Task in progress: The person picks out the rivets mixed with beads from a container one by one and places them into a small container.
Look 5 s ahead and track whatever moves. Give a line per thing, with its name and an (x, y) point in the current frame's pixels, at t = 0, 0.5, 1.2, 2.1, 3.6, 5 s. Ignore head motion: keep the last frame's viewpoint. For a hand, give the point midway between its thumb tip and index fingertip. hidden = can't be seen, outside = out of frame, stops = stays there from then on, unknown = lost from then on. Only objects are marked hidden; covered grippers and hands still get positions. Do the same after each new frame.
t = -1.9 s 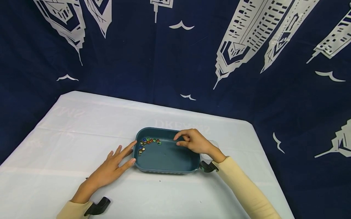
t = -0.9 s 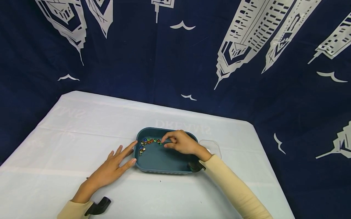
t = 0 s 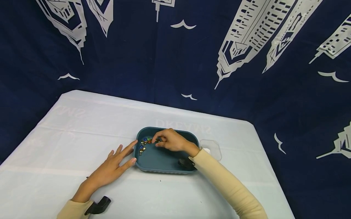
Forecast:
small silver rivet: (144, 149) (144, 149) (144, 150) (148, 147) (150, 144) (156, 143)
right hand: (158, 144) (151, 147) (148, 150) (150, 149) (153, 146) (159, 143)

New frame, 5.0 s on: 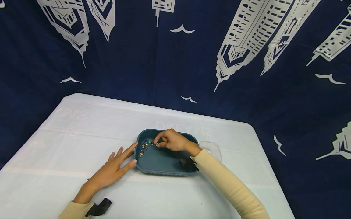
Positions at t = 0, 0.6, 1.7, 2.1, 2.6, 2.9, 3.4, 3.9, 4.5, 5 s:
small silver rivet: (156, 145) (164, 145) (190, 142) (199, 143) (202, 150) stops
right hand: (159, 145) (166, 145) (192, 142) (202, 144) (208, 147) (208, 147) (205, 145) (193, 143) (174, 144) (163, 146)

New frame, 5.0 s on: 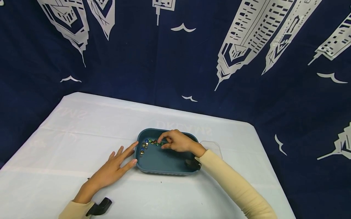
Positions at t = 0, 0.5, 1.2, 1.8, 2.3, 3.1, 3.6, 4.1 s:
small silver rivet: hidden hidden hidden (149, 148) (150, 148) (153, 147) (158, 148) (164, 146)
right hand: (163, 145) (153, 148) (150, 149) (151, 150) (152, 149) (156, 148) (161, 149) (168, 147)

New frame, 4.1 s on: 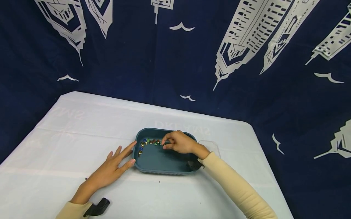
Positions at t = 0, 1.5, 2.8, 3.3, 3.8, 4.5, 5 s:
small silver rivet: (163, 146) (193, 144) (204, 148) (201, 151) (201, 151) hidden hidden
right hand: (166, 147) (196, 144) (209, 148) (206, 146) (203, 145) (192, 144) (182, 144)

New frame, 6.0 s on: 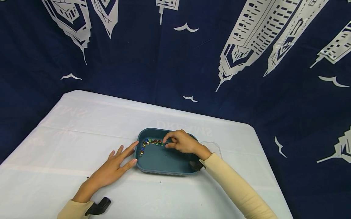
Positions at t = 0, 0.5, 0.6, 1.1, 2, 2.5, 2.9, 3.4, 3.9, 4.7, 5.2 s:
small silver rivet: hidden hidden hidden hidden (149, 144) (150, 145) (150, 145) (153, 144) (159, 145) (171, 142) (182, 143)
right hand: (168, 145) (157, 145) (155, 145) (152, 143) (151, 145) (152, 145) (152, 146) (156, 145) (162, 145) (174, 143) (185, 144)

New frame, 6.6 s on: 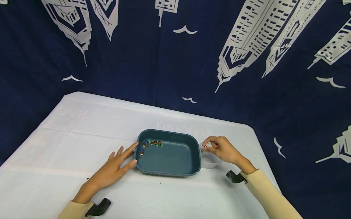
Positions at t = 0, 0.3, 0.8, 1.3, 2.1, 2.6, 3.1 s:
small silver rivet: (204, 147) (208, 148) (213, 150) (208, 157) (208, 157) hidden hidden
right hand: (207, 148) (210, 149) (216, 151) (215, 148) (207, 147) (198, 145) (190, 144)

